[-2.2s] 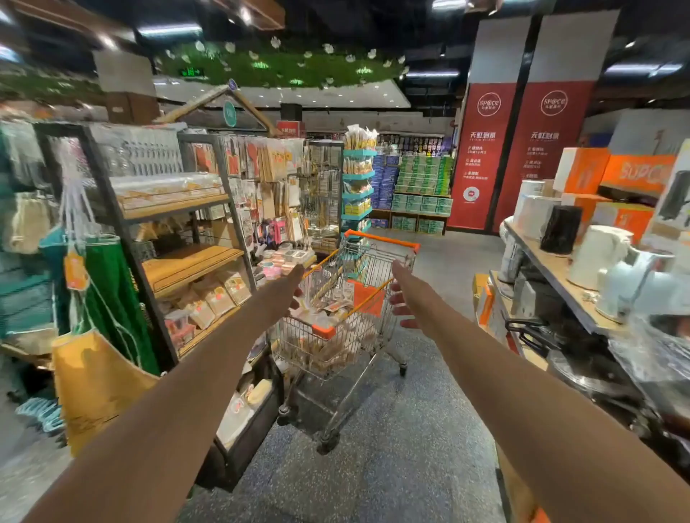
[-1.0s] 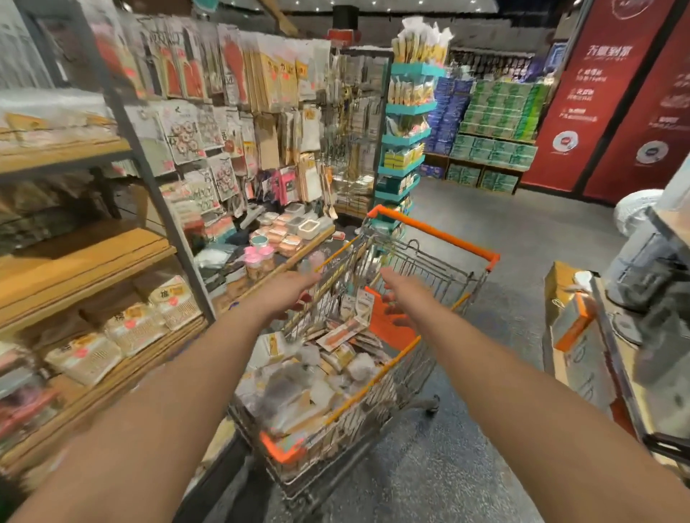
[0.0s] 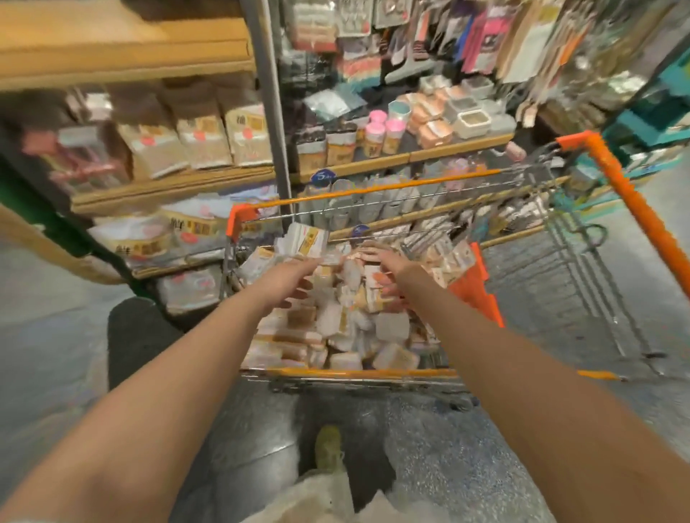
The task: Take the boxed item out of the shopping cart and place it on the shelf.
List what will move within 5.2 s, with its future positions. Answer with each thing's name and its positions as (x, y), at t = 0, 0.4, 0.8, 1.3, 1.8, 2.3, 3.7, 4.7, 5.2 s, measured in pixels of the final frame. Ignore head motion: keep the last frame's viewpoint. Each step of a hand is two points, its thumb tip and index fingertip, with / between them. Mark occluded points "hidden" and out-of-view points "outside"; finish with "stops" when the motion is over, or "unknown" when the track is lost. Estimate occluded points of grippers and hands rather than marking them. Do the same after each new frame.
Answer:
large white cotton swab box with yellow label: (305, 242) (305, 242) (311, 244) (278, 228) (245, 215) (226, 216) (85, 19) outside outside
small clear plastic box with yellow label: hidden hidden hidden hidden (287, 265) (286, 258) (137, 20) outside outside
left hand: (319, 258)/(318, 274) (287, 242)/(287, 257) (294, 223)/(288, 229) (273, 219)/(270, 219) (237, 213)/(235, 203) (216, 216)/(225, 209) outside outside outside
right hand: (378, 253)/(377, 270) (330, 234)/(334, 252) (321, 219)/(319, 246) (338, 246)/(312, 256) (287, 243)/(307, 259) (281, 248)/(301, 256) (130, 8)/outside outside outside

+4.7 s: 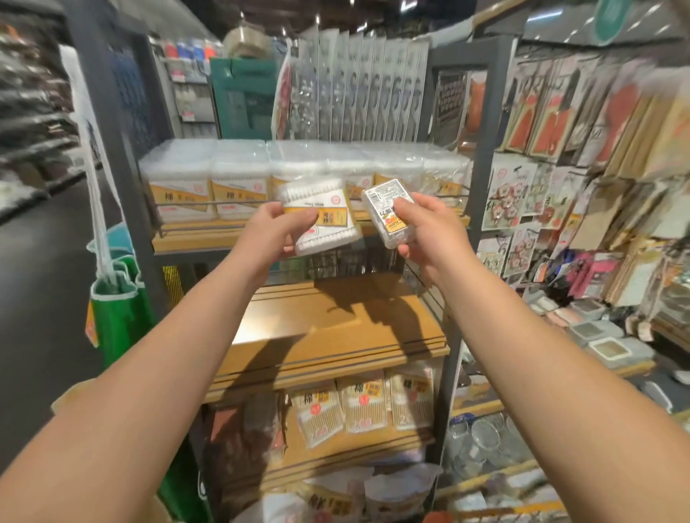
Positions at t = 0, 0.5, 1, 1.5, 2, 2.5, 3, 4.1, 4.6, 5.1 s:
large white cotton swab box with yellow label: (320, 216) (323, 119) (350, 125) stops
small clear plastic box with yellow label: (390, 211) (395, 159) (410, 154) (392, 167) (408, 220) (410, 286) (400, 332) (433, 320) stops
left hand: (321, 213)/(300, 208) (322, 122)/(302, 97) (349, 134)/(337, 102) (387, 162)/(387, 126) (388, 201)/(408, 232) (417, 291)/(412, 293) (394, 332)/(400, 328) (436, 310)/(432, 320) (491, 417)/(474, 410) outside
right hand: (395, 201)/(401, 196) (399, 145)/(398, 145) (416, 139)/(417, 140) (400, 140)/(397, 158) (429, 185)/(420, 204) (439, 256)/(425, 271) (415, 314)/(411, 313) (498, 371)/(484, 385) (509, 449)/(495, 463) outside

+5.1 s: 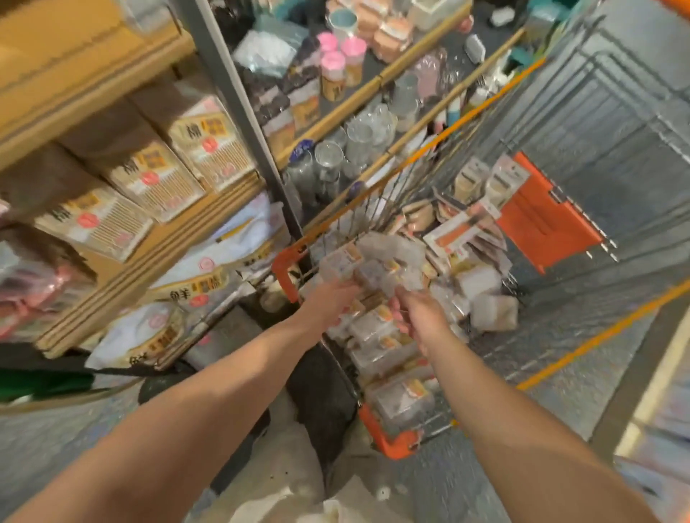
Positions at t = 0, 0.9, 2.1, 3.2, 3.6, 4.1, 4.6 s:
small clear plastic box with yellow label: (343, 311) (356, 310) (137, 93) outside outside outside outside
small clear plastic box with yellow label: (374, 325) (395, 322) (212, 84) (194, 29) (166, 16) outside outside
left hand: (357, 288)/(357, 289) (367, 313)/(345, 305) (145, 117)/(146, 89) outside outside outside outside
right hand: (392, 290)/(396, 307) (402, 315)/(400, 333) (203, 51)/(198, 68) (196, 1)/(197, 7) outside outside outside

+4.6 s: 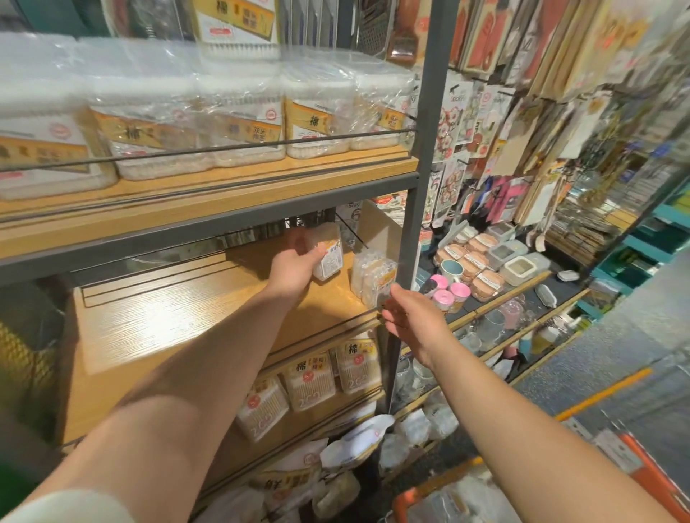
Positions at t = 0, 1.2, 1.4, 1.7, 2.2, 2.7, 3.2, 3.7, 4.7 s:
small clear plastic box with yellow label: (326, 251) (354, 252) stops
left hand: (320, 244)/(314, 261) (344, 259)/(337, 250) (388, 329)/(394, 323) outside outside outside outside outside outside
right hand: (387, 288)/(387, 299) (390, 295)/(384, 299) (414, 348)/(407, 353) outside outside outside outside outside outside

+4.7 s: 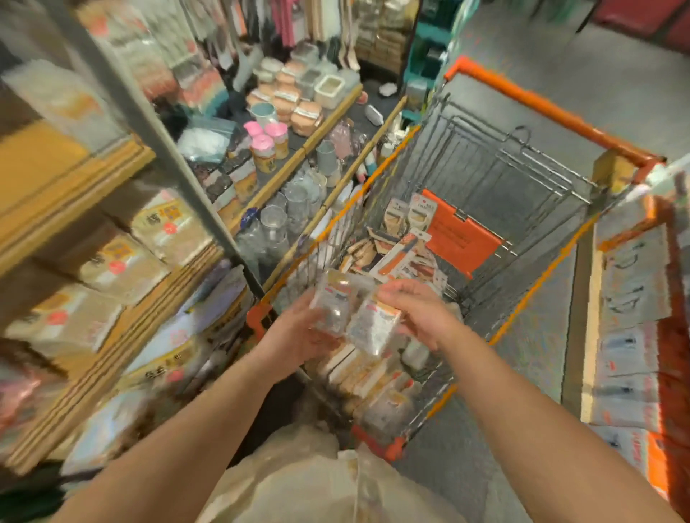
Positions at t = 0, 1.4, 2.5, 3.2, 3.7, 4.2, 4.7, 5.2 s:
small clear plastic box with yellow label: (335, 302) (0, 140) hidden (64, 148) stops
small clear plastic box with yellow label: (374, 325) (63, 151) outside (9, 136) (31, 139) (29, 129) stops
left hand: (330, 312)/(337, 295) (16, 162)/(1, 146) outside (14, 154)/(2, 131) outside/(49, 130) (235, 198)/(235, 187) (374, 316)/(374, 318) (364, 339)/(361, 342)
right hand: (373, 293)/(376, 291) (29, 100)/(55, 119) outside (106, 103)/(100, 131) (142, 135)/(148, 165) (301, 217)/(299, 234) (426, 321)/(421, 331) (378, 355)/(392, 368)

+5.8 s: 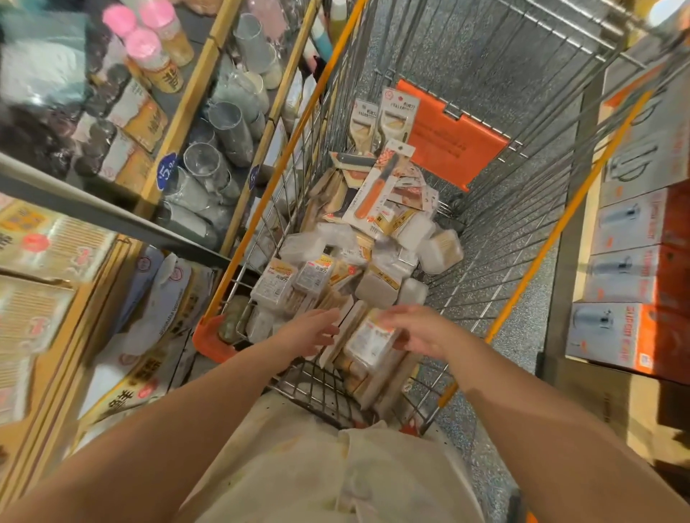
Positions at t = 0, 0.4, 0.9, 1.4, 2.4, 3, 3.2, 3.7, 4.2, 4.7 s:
small clear plastic box with yellow label: (371, 341) (311, 305) (281, 296) (282, 285) (130, 320) (130, 326) (161, 332) (40, 517) outside outside
small clear plastic box with yellow label: (315, 274) (315, 274) (316, 277) (326, 271) (162, 318) (167, 318) (192, 314) (92, 453) outside outside
small clear plastic box with yellow label: (274, 284) (274, 284) hidden hidden (270, 290) (281, 275) (275, 274) (158, 399) outside outside
left hand: (338, 311)/(338, 317) (304, 300)/(305, 302) (276, 296)/(273, 293) (280, 280)/(281, 276) (167, 318)/(166, 317) (157, 325)/(170, 307) (187, 325)/(185, 309) (101, 498)/(115, 394) outside outside
right hand: (372, 325)/(375, 319) (343, 267)/(337, 276) (305, 261)/(326, 270) (332, 265)/(331, 266) (270, 271)/(284, 286) (275, 283)/(279, 286) (276, 291)/(280, 282) (162, 405)/(156, 398) outside outside

